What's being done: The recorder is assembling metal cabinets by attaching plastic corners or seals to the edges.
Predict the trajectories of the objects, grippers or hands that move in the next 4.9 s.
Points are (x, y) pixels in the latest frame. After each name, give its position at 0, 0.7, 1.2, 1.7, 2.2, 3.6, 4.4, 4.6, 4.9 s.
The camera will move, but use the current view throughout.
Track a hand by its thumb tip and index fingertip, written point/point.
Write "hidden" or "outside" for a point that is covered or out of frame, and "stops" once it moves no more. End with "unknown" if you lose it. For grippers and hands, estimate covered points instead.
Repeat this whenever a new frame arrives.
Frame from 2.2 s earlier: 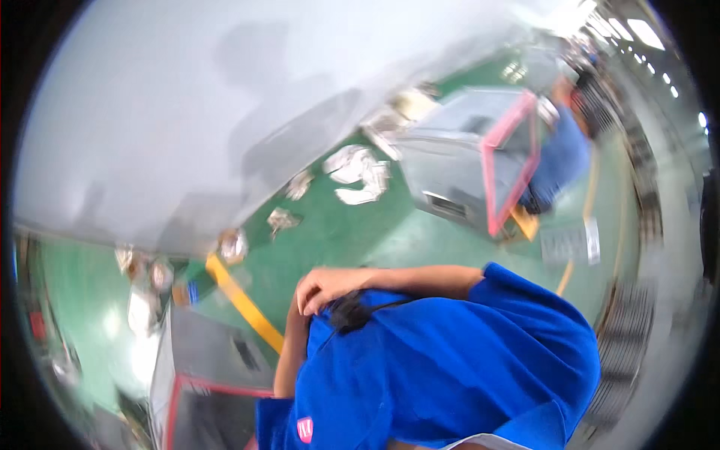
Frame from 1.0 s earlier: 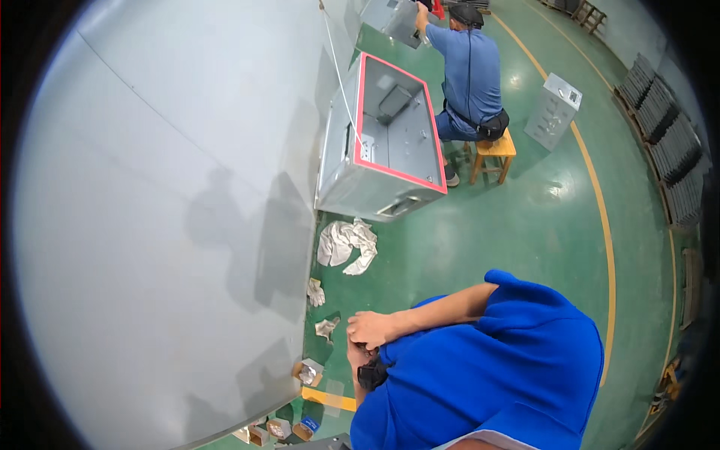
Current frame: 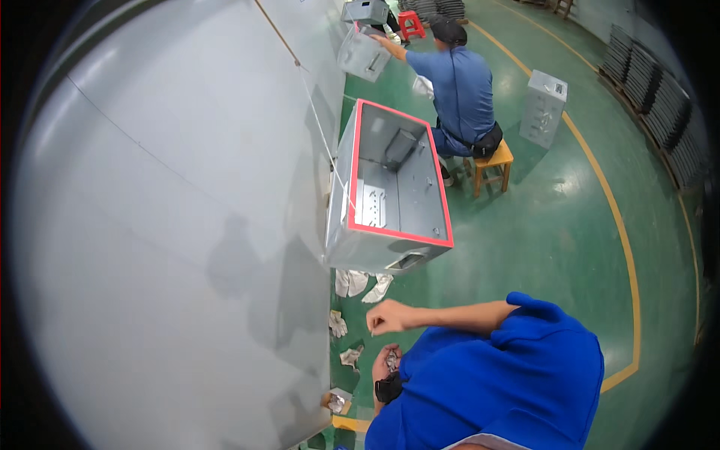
handful of small metal bolts: (393, 361) (394, 371) (394, 378) hidden hidden hidden (346, 387) (349, 380) (357, 374)
small metal bolt: (372, 334) (365, 243) (356, 222) (353, 224) (353, 224) (335, 215) hidden hidden hidden
left hand: (390, 350)/(396, 345) (384, 356)/(397, 358) (383, 367)/(395, 365) outside (346, 435)/(350, 431) (362, 427)/(367, 421) (334, 373)/(345, 372) (336, 364)/(348, 368) (335, 362)/(358, 366)
right hand: (377, 333)/(376, 329) (370, 243)/(367, 245) (357, 224)/(354, 226) (356, 224)/(351, 226) (354, 226)/(350, 228) (338, 215)/(338, 216) (339, 370)/(334, 366) (351, 373)/(344, 368) (355, 370)/(352, 366)

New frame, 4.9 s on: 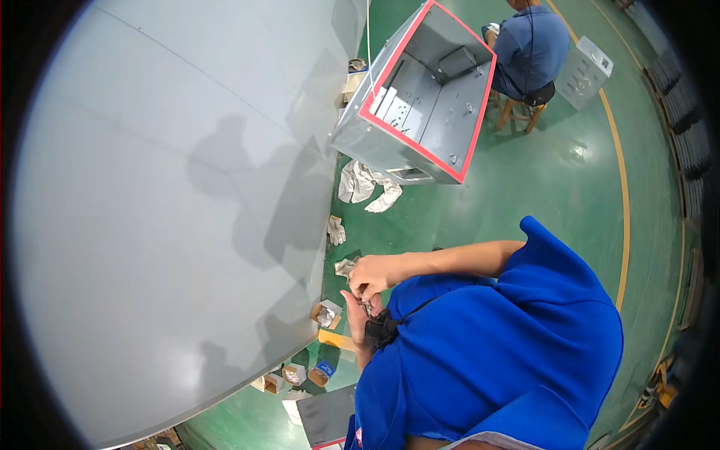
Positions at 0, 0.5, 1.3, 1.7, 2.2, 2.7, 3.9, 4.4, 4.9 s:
handful of small metal bolts: (367, 305) (400, 313) (411, 313) (406, 302) (403, 303) (407, 307) hidden (480, 317) (531, 283)
small metal bolt: hidden (348, 188) hidden hidden (379, 127) (372, 123) hidden hidden hidden
left hand: (344, 290)/(369, 297) (390, 296)/(406, 298) (400, 298)/(414, 297) (395, 285)/(410, 286) (393, 287)/(407, 289) (397, 293)/(410, 294) (419, 303)/(421, 315) (481, 306)/(488, 307) (582, 275)/(580, 283)
right hand: (367, 302)/(363, 296) (353, 184)/(351, 182) (373, 108)/(372, 107) (378, 121)/(377, 120) (390, 150)/(388, 149) (386, 141)/(383, 137) (505, 291)/(506, 291) (535, 319)/(535, 316) (579, 311)/(578, 311)

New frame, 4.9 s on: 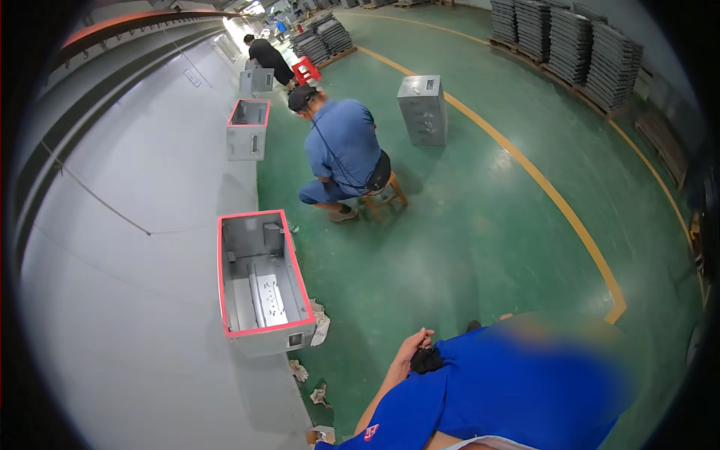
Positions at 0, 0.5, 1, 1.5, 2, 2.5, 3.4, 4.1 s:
handful of small metal bolts: (380, 359) (403, 314) (425, 266) (436, 231) hidden hidden (425, 240) (352, 268)
left hand: (423, 329)/(433, 333) (444, 295)/(450, 306) (426, 245)/(432, 256) (430, 216)/(439, 224) (444, 216)/(454, 221) (447, 196)/(458, 205) (403, 228)/(425, 238) (332, 269)/(353, 263)
right hand: (500, 331)/(501, 330) (454, 238)/(448, 229) (506, 111)/(503, 123) (486, 20)/(486, 29) (511, 20)/(497, 26) (452, 115)/(444, 112) (419, 232)/(417, 227) (340, 255)/(337, 254)

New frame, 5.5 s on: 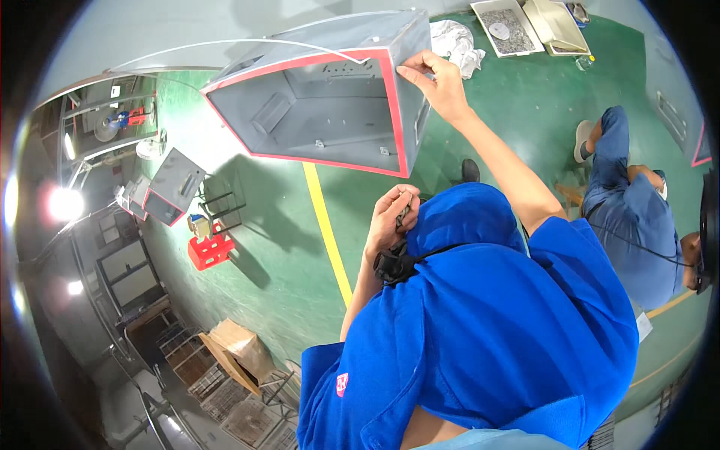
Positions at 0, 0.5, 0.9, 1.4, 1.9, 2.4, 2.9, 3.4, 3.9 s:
handful of small metal bolts: (402, 215) (409, 195) (421, 176) (413, 189) (365, 216) (340, 236) (330, 227) (293, 226) hidden
small metal bolt: hidden (403, 168) (410, 120) (369, 89) (365, 76) (371, 56) hidden hidden hidden
left hand: (405, 191)/(417, 191) (401, 170)/(403, 149) (408, 154)/(414, 141) (401, 171)/(410, 164) (355, 202)/(362, 195) (329, 224)/(336, 217) (322, 220)/(327, 214) (284, 219)/(288, 215) (254, 248)/(252, 245)
right hand: (405, 70)/(408, 69) (411, 174)/(410, 169) (417, 120)/(416, 116) (379, 91)/(375, 87) (369, 78)/(368, 72) (370, 55)/(373, 55) (332, 60)/(327, 59) (270, 220)/(271, 215) (259, 255)/(258, 255)

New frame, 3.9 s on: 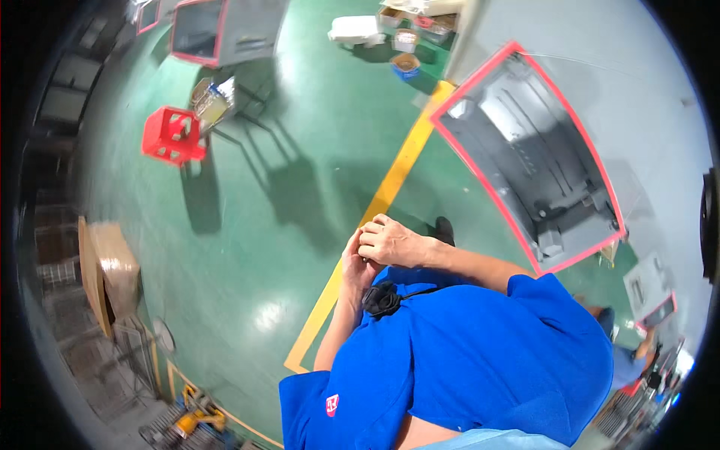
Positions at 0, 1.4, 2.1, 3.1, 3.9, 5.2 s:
left hand: (356, 231)/(367, 226) (161, 194)/(165, 186) (139, 168)/(141, 164) (137, 119)/(139, 116) (147, 81)/(151, 81) (166, 48)/(165, 51)
right hand: (373, 254)/(370, 252) (155, 200)/(156, 198) (135, 172)/(136, 171) (129, 119)/(130, 118) (140, 82)/(141, 82) (156, 46)/(158, 46)

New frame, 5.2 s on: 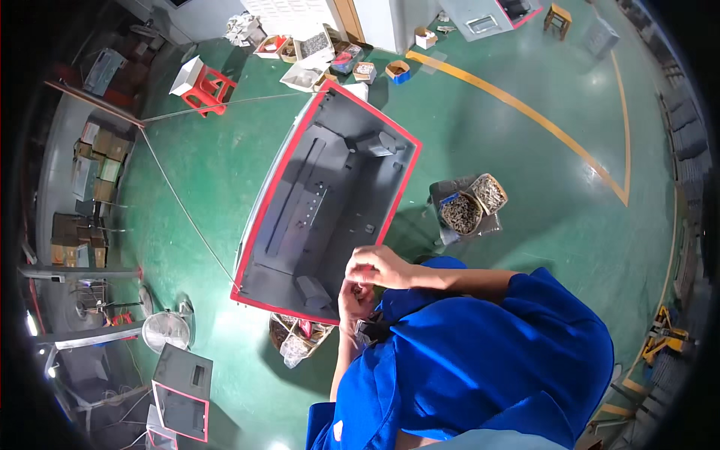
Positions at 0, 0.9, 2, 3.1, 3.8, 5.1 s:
left hand: (352, 270)/(362, 272) (430, 297)/(440, 287) unknown
right hand: (357, 275)/(357, 273) (420, 264)/(420, 269) (465, 278)/(465, 270) (463, 262)/(466, 274) (378, 270)/(380, 257) (405, 287)/(405, 280)

